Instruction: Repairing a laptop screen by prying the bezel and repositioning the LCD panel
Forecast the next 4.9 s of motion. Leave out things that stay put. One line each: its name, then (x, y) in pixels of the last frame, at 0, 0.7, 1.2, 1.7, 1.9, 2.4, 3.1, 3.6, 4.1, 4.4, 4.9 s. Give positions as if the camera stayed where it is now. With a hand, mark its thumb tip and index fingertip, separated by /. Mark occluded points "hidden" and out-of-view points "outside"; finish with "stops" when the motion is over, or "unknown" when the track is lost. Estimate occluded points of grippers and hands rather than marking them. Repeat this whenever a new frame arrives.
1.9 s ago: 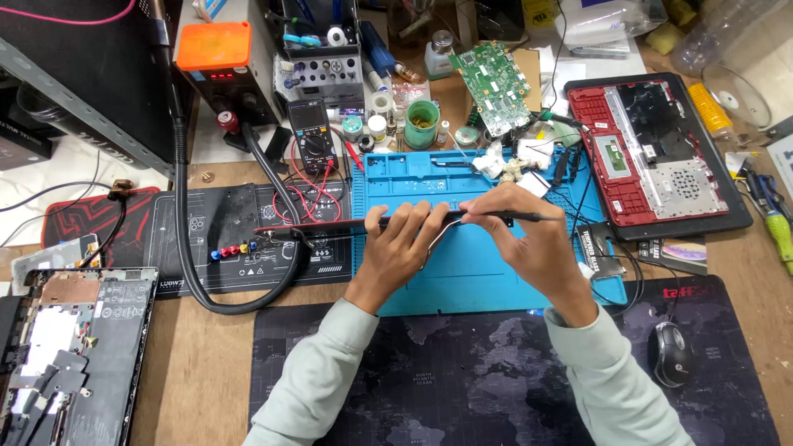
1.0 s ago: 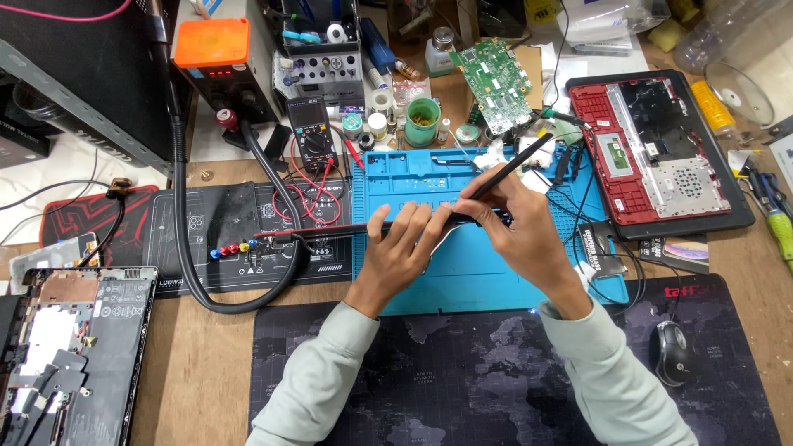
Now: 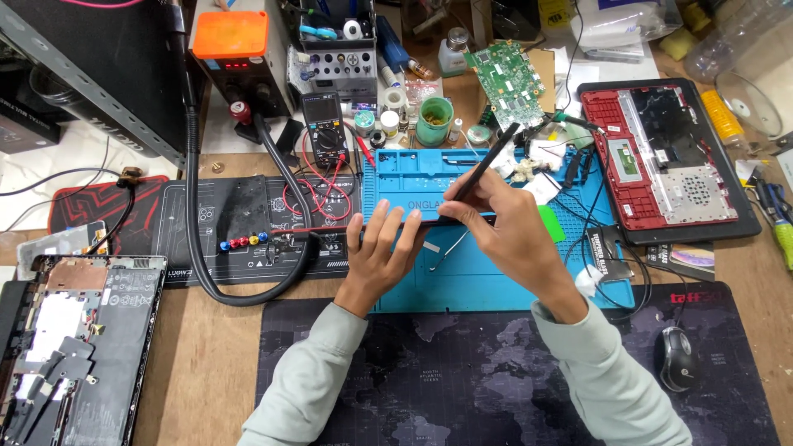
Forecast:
laptop LCD panel in red lid: (409, 225) (403, 220) (404, 220) (401, 219) (398, 219) (399, 220) (398, 213) (403, 214) (395, 218) (409, 218) (414, 217)
black Acer screen bezel: (409, 227) (403, 223) (405, 223) (401, 222) (398, 221) (399, 222) (398, 215) (403, 217) (395, 220) (409, 221) (414, 220)
black flat pry tool: (484, 165) (491, 173) (484, 172) (429, 170) (421, 169) (381, 163) (372, 164) (362, 138) (356, 189) (327, 180) (343, 158)
left hand: (424, 227)/(420, 213) (374, 247)/(337, 253) (370, 223)/(332, 210) (376, 217)/(352, 197) (376, 219)/(352, 200) (376, 224)/(320, 222) (350, 218)/(265, 225) (353, 217)/(299, 205) (344, 220)/(283, 226) (332, 213)/(288, 219) (345, 219)/(291, 226)
right hand: (446, 202)/(446, 196) (449, 200)/(451, 196) (442, 200)/(444, 197) (395, 201)/(393, 197) (389, 200)/(386, 196) (354, 201)/(350, 195) (347, 199)/(345, 191) (343, 187)/(344, 183) (330, 210)/(324, 204) (305, 210)/(302, 206) (310, 199)/(309, 187)

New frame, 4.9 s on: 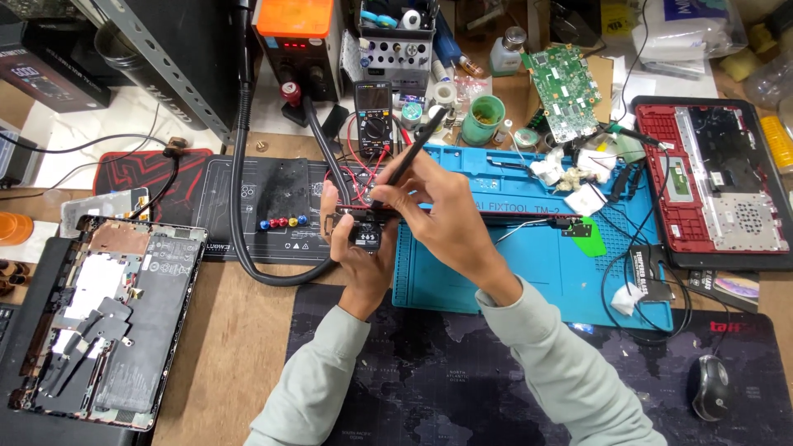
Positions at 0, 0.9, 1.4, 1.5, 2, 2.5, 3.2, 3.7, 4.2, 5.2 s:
laptop LCD panel in red lid: (473, 217) (451, 202) (441, 201) (440, 203) (454, 244) (454, 261) stops
black Acer screen bezel: (473, 219) (451, 204) (440, 202) (439, 204) (453, 241) (454, 260) stops
black flat pry tool: (413, 150) outside (702, 232) (686, 237) (671, 239) (608, 235) (632, 236) (669, 266) stops
left hand: (397, 211)/(347, 213) (393, 197)/(323, 193) (366, 204)/(336, 181) (364, 206)/(340, 189) (393, 212)/(363, 188) (381, 226)/(369, 212) (384, 239)/(373, 220) (378, 256)/(371, 233) (380, 260)/(374, 231) (388, 191)/(381, 183)
right hand: (374, 188)/(373, 175) (620, 210)/(589, 212) (558, 208)/(564, 198) (543, 212)/(551, 208) (539, 218)/(554, 211) (530, 233)/(539, 233) (572, 234)/(576, 222) (532, 265)/(541, 249) (535, 269)/(539, 249) (532, 205)/(538, 198)

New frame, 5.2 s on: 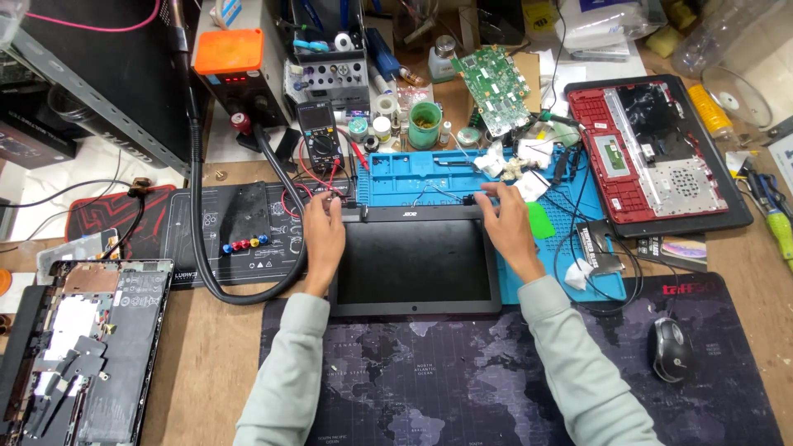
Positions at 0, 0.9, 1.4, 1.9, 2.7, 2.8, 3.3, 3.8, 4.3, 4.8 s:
black Acer screen bezel: (413, 259) (414, 257) (414, 259) (414, 259) (414, 258) (414, 259) (415, 260) (421, 261) (417, 230) (425, 227)
left hand: (336, 200)/(331, 194) (346, 196)/(337, 189) (347, 197)/(338, 190) (346, 196)/(336, 190) (348, 209)/(330, 186) (346, 216)/(328, 189) (337, 234)/(341, 198) (335, 230)/(337, 197) (331, 197)/(322, 173) (361, 214)/(390, 206)
right hand: (474, 195)/(480, 188) (477, 187)/(480, 194) (476, 185)/(479, 192) (477, 185)/(480, 191) (476, 190)/(483, 190) (476, 190)/(482, 191) (475, 203)/(478, 197) (487, 204)/(494, 189) (525, 211)/(515, 193) (407, 359)/(399, 325)

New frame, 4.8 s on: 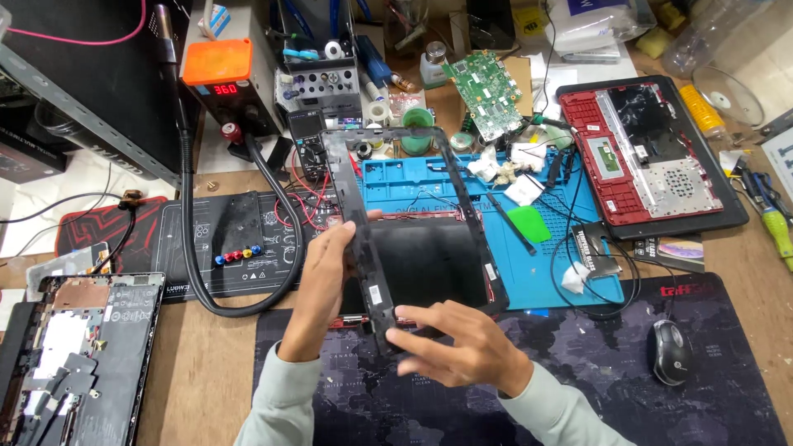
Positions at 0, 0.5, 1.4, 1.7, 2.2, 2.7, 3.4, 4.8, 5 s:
black Acer screen bezel: (415, 235) (400, 316) (611, 112) (639, 130) (647, 147) (649, 149) (638, 150) stops
black flat pry tool: (511, 224) (511, 224) (511, 224) (511, 224) (511, 224) (511, 224) (511, 224) (498, 206) (496, 206)
left hand: (351, 223)/(382, 214) (370, 250)/(395, 265) (551, 117)/(574, 122) (617, 103)/(613, 113) (636, 122)/(607, 143) (630, 141)/(604, 151) (621, 189)/(634, 180) (447, 270)/(447, 238) (446, 271)/(447, 238)
right hand: (401, 370)/(392, 335) (478, 244)/(477, 207) (686, 186)/(678, 177) (706, 193)/(698, 187) (667, 201)/(721, 212) (653, 204)/(668, 200) (660, 201)/(686, 192) (505, 217)/(502, 208) (503, 219)/(499, 207)

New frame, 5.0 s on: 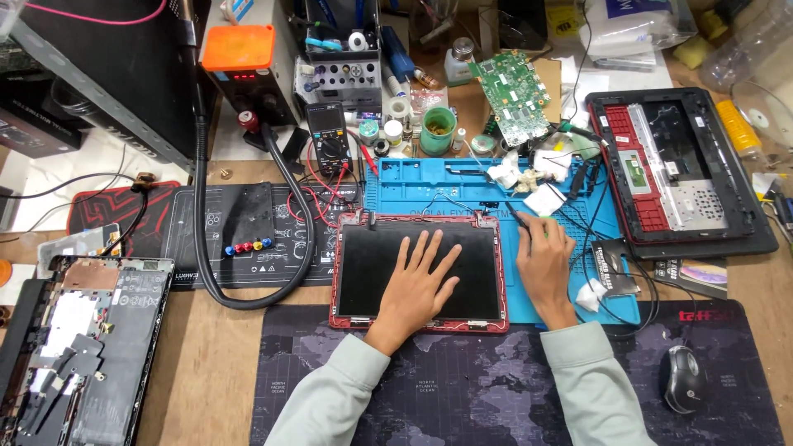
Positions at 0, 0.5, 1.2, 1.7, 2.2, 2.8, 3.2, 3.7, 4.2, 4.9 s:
black flat pry tool: (515, 216) (512, 217) (502, 223) (507, 221) (498, 208) (341, 104) (309, 85) hidden hidden hidden
left hand: (459, 280)/(462, 246) (459, 280)/(461, 247) (439, 268)/(447, 251) (346, 195)/(356, 191) stops
right hand: (521, 230)/(518, 217) (524, 229)/(518, 214) (505, 232)/(502, 208) (513, 229)/(505, 213) (519, 222)/(509, 206) (351, 107)/(348, 103) (334, 55)/(330, 52) (326, 60)/(326, 56) (319, 70)/(318, 70) (324, 62)/(333, 67)

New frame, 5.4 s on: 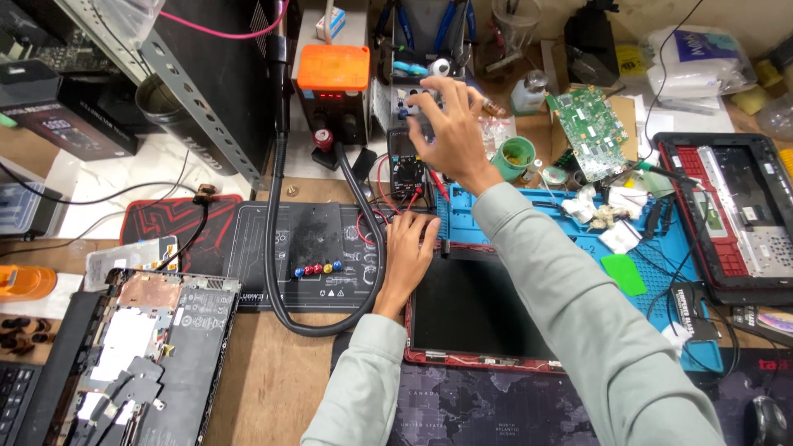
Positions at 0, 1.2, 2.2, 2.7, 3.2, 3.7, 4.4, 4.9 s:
laptop LCD panel in red lid: (478, 307) (478, 307) (478, 307) (483, 303) (485, 304) (487, 305) (491, 301) (497, 342)
dark blue precision screwdriver: (410, 104) (554, 189) (514, 256) (536, 255) (581, 243) (596, 277) (604, 309) (618, 279)
left hand: (436, 223)/(438, 224) (439, 222)/(441, 223) (434, 244)/(443, 239) (437, 243)/(440, 239) (428, 236)/(442, 228) (416, 232)/(429, 237) (402, 244)/(416, 250) (465, 317)/(468, 296)
right hand: (412, 119)/(410, 106) (551, 196)/(551, 180) (516, 270)/(515, 258) (535, 262)/(531, 261) (583, 249)/(582, 252) (590, 289)/(593, 278) (589, 315)/(584, 310) (598, 289)/(594, 283)

